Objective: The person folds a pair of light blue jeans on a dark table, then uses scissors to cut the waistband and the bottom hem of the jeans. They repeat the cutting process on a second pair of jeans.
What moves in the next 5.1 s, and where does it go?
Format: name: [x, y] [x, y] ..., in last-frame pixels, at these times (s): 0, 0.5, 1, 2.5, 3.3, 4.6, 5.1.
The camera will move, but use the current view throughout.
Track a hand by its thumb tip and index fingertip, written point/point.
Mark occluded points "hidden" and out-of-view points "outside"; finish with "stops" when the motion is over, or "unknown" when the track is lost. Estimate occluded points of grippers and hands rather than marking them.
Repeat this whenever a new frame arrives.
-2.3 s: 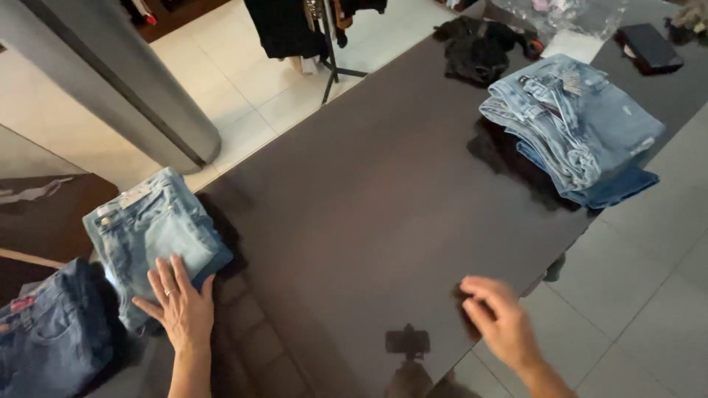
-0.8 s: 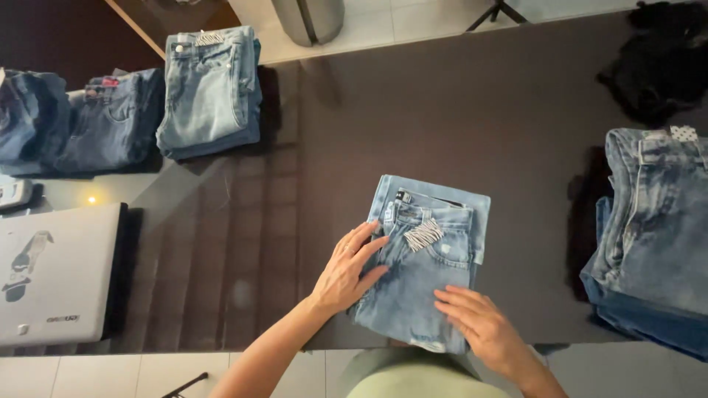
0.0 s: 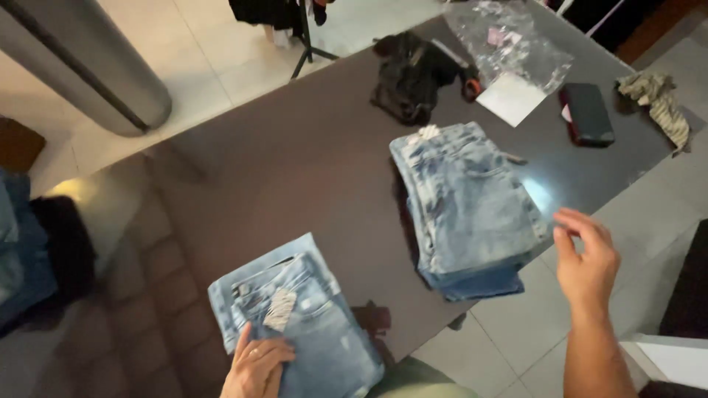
stack of folded jeans with polka-dot tag: [467, 208] [474, 210] [415, 258] [420, 227] [404, 242] [415, 214] [415, 214]
black-handled scissors: hidden hidden hidden hidden hidden [487, 251] [378, 293]
left hand: [275, 360]/[291, 360] [300, 366]/[306, 350] [299, 354]/[306, 346] [425, 318]/[400, 287] [415, 333]/[404, 287] [225, 309]/[230, 294] [247, 296]/[257, 280]
right hand: [561, 229]/[556, 218] [492, 141]/[471, 139] [441, 223]/[431, 188] [461, 224]/[458, 226] [479, 214]/[475, 196] [487, 238]/[466, 232] [413, 317]/[387, 293]

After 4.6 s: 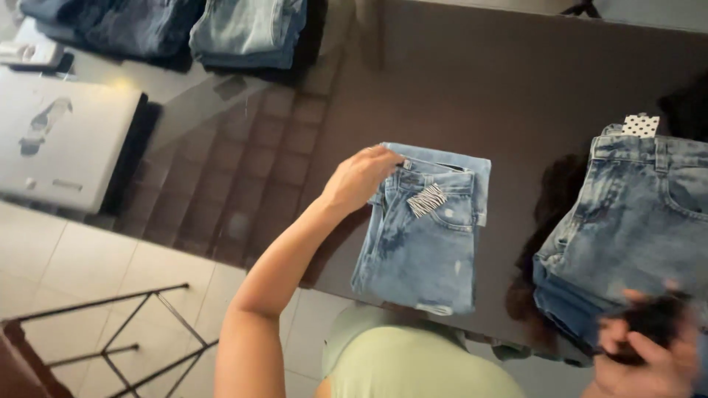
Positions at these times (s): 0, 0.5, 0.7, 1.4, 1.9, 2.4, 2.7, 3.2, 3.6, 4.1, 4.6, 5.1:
black-handled scissors: [644, 323] [521, 258] [506, 266] [439, 242] [434, 225] [432, 220] [440, 218] [446, 226] [477, 229] [468, 233] stops
left hand: [390, 164]/[401, 158] [408, 170]/[423, 165] [417, 167]/[409, 174] [407, 164]/[405, 171] [405, 163]/[405, 171] [404, 161]/[406, 170] [371, 128]/[373, 132] [393, 148]/[403, 148] [395, 144]/[415, 145] [381, 147]/[415, 142] [382, 141]/[409, 132] [378, 105]/[382, 108]
right hand: [660, 313]/[637, 289] [544, 301]/[527, 265] [499, 312]/[515, 275] [447, 264]/[435, 242] [437, 245]/[429, 227] [435, 237]/[428, 221] [448, 238]/[431, 223] [453, 250]/[438, 232] [483, 259]/[480, 227] [474, 263]/[471, 232] stops

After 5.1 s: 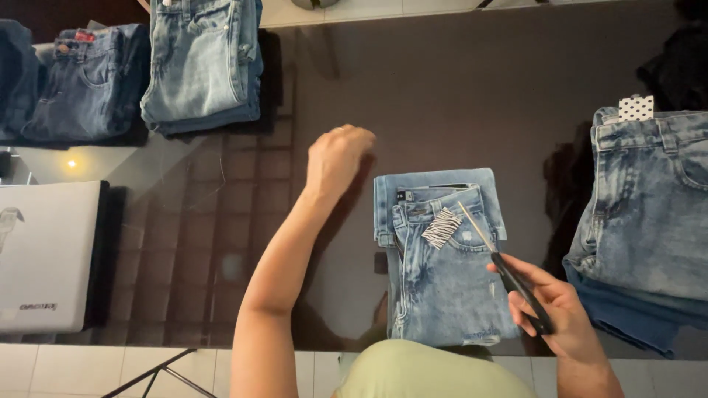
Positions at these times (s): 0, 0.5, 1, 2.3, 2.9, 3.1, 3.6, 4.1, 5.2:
black-handled scissors: [499, 262] [491, 260] [473, 244] [551, 228] [537, 227] [536, 230] [566, 285] outside outside
left hand: [368, 145]/[372, 146] [397, 192]/[417, 198] [398, 188]/[412, 197] [312, 138]/[333, 117] [354, 134]/[358, 113] [350, 128]/[351, 115] [422, 135]/[423, 125] outside outside
right hand: [515, 296]/[501, 256] [510, 301]/[499, 258] [495, 279]/[480, 238] [551, 264]/[561, 229] [540, 264]/[549, 236] [540, 265]/[548, 238] [570, 323]/[578, 298] outside outside

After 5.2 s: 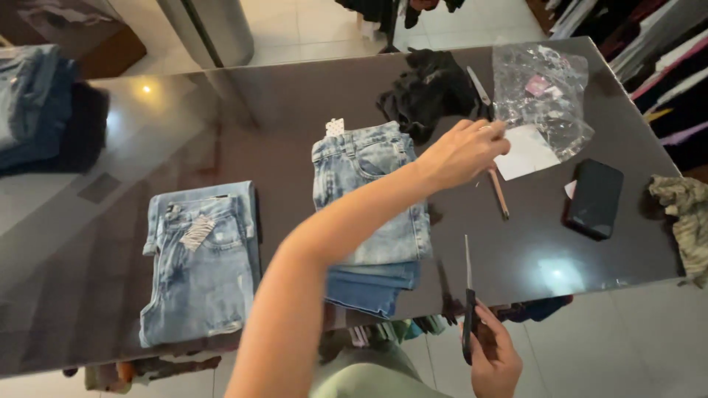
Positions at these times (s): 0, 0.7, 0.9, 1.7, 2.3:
light blue jeans with zebra-print tag: [201, 263] [201, 263] [201, 263] [202, 243] [128, 247]
black-handled scissors: [470, 298] [432, 255] [390, 239] [286, 246] [283, 244]
left hand: [491, 169]/[497, 153] [401, 254]/[414, 222] [357, 310]/[361, 309] [157, 221]/[170, 189] outside
right hand: [469, 331]/[480, 308] [438, 286]/[442, 269] [401, 269]/[399, 249] [286, 278]/[292, 255] [282, 265]/[284, 241]

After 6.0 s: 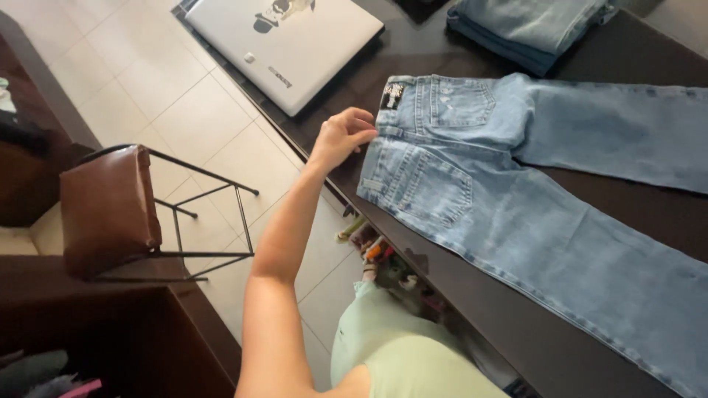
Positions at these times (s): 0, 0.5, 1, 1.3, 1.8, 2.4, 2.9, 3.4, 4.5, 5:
black-handled scissors: hidden hidden [588, 342] [460, 202] [439, 184] [439, 184] [427, 165] [424, 159] [407, 145] [401, 143]
left hand: [375, 133]/[372, 119] [366, 115]/[366, 118] [365, 137]/[364, 139] [365, 125]/[365, 127] [372, 134]/[377, 126] [378, 122]/[374, 130] [378, 117]/[373, 121] [381, 117]/[376, 123] [382, 127]/[377, 123] [382, 125]/[376, 124]

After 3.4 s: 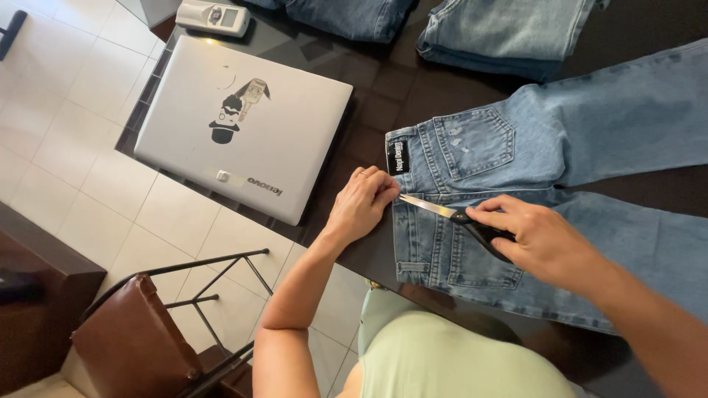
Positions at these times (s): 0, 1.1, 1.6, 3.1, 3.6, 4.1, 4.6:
black-handled scissors: [461, 218] [436, 209] [428, 206] [497, 261] [516, 297] [513, 296] [501, 303]
left hand: [396, 188]/[391, 195] [399, 195]/[392, 193] [399, 194]/[391, 194] [364, 213]/[351, 214] [398, 270]/[415, 274] [418, 270]/[411, 273] [416, 274]/[412, 278]
right hand: [498, 239]/[467, 211] [472, 230]/[446, 209] [450, 230]/[432, 203] [519, 297]/[496, 251] [538, 333]/[515, 287] [539, 330]/[512, 288] [531, 340]/[503, 300]

